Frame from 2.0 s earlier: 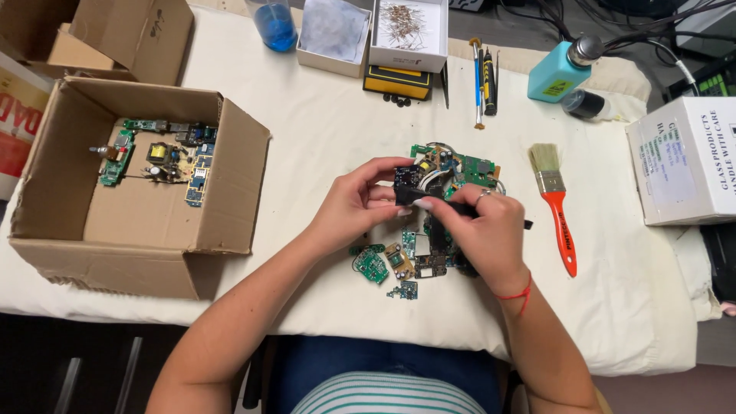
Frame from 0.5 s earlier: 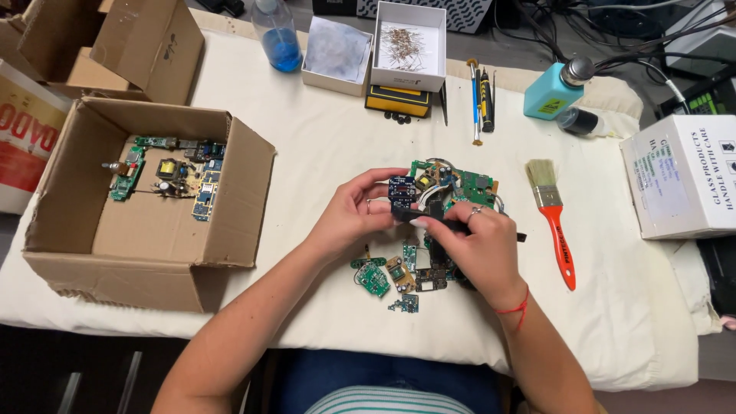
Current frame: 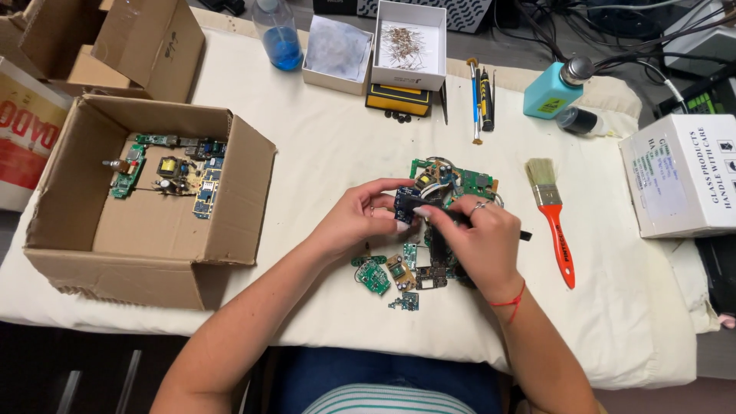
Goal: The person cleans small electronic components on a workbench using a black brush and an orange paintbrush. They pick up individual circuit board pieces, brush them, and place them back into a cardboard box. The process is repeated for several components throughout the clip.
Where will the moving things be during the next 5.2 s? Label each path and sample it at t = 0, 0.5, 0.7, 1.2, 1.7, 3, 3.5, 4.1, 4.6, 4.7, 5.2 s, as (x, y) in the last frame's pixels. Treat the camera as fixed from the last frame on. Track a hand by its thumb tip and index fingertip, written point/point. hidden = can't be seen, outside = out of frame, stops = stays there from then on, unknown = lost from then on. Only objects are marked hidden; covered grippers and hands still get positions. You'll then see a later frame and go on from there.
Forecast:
small dark blue circuit board: (406, 204) (401, 198) (398, 193) (404, 191) (402, 188) (401, 184) (388, 168) stops
black brush: (455, 216) (474, 205) (472, 205) (460, 205) (425, 193) (436, 189) (436, 191) (406, 203) (405, 203) (382, 225) (400, 208)
left hand: (401, 229)/(408, 184) (405, 222)/(410, 180) (403, 209)/(408, 181) (393, 189)/(416, 192) (396, 192)/(405, 174) (389, 192)/(401, 174) (377, 178)/(388, 161) (382, 186)/(393, 169) stops
right hand: (425, 209)/(451, 218) (447, 192)/(472, 208) (447, 193)/(471, 210) (441, 197)/(447, 202) (439, 208)/(425, 181) (454, 202)/(436, 176) (454, 203)/(435, 177) (431, 217)/(408, 198) (426, 218)/(406, 200) (407, 236)/(382, 220) (423, 223)/(402, 206)

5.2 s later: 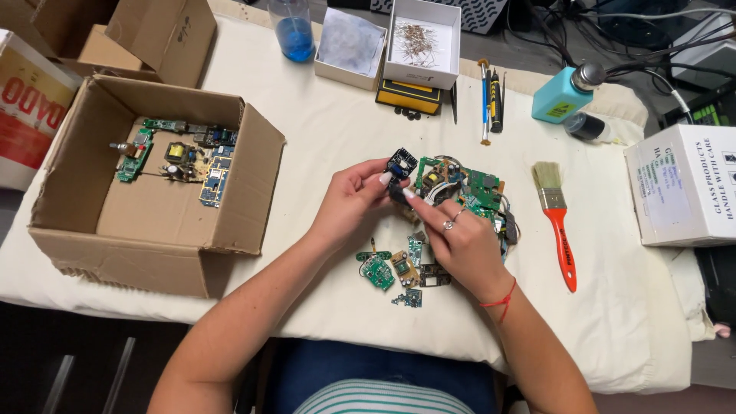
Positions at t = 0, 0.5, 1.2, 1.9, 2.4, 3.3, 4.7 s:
small dark blue circuit board: (400, 167) (403, 171) (395, 183) (390, 186) (392, 208) (386, 183) (402, 207)
black brush: (407, 204) (409, 202) (453, 190) (439, 207) (410, 215) (443, 204) (427, 208)
left hand: (388, 178)/(399, 161) (391, 181)/(401, 166) (406, 195)/(406, 166) (399, 201)/(401, 184) (397, 227)/(403, 210) (397, 198)/(398, 179) (406, 228)/(411, 212)
right hand: (430, 220)/(410, 202) (431, 217)/(410, 198) (459, 196)/(453, 172) (437, 208)/(428, 189) (425, 223)/(409, 208) (448, 207)/(438, 188) (431, 212)/(420, 193)

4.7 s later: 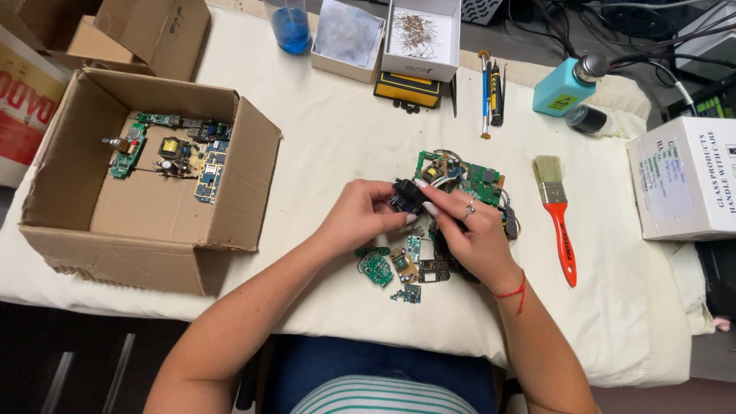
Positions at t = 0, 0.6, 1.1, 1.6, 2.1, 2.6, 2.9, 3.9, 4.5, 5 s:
small dark blue circuit board: (403, 201) (406, 191) (407, 192) (405, 200) (404, 198) (408, 196) (403, 183) (395, 174) (400, 176) (409, 185)
black brush: (428, 202) (456, 202) (450, 208) (451, 206) (448, 206) (454, 198) (476, 191) (464, 199) (446, 210) (492, 193)
left hand: (406, 223)/(411, 207) (401, 205)/(406, 185) (405, 205)/(412, 181) (405, 212)/(411, 189) (402, 207)/(408, 183) (404, 208)/(411, 183) (395, 199)/(401, 176) (393, 191)/(395, 168) (391, 191)/(392, 164) (393, 185)/(393, 195)
right hand: (432, 207)/(421, 188) (442, 198)/(444, 190) (432, 202)/(433, 197) (433, 203)/(435, 196) (432, 200)/(436, 195) (438, 193)/(443, 188) (458, 185)/(462, 181) (448, 194)/(451, 188) (430, 209)/(430, 203) (473, 187)/(474, 184)

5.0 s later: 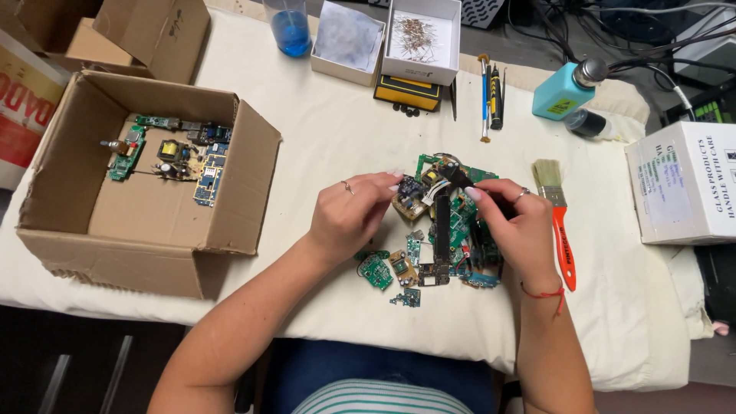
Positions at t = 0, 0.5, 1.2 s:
small dark blue circuit board: (409, 190) (414, 202) (420, 205)
black brush: (492, 198) (474, 219) (532, 184)
left hand: (393, 190)/(394, 199) (405, 200)/(398, 212) (404, 207)/(395, 213)
right hand: (473, 192)/(474, 189) (458, 217)/(455, 209) (529, 179)/(531, 176)

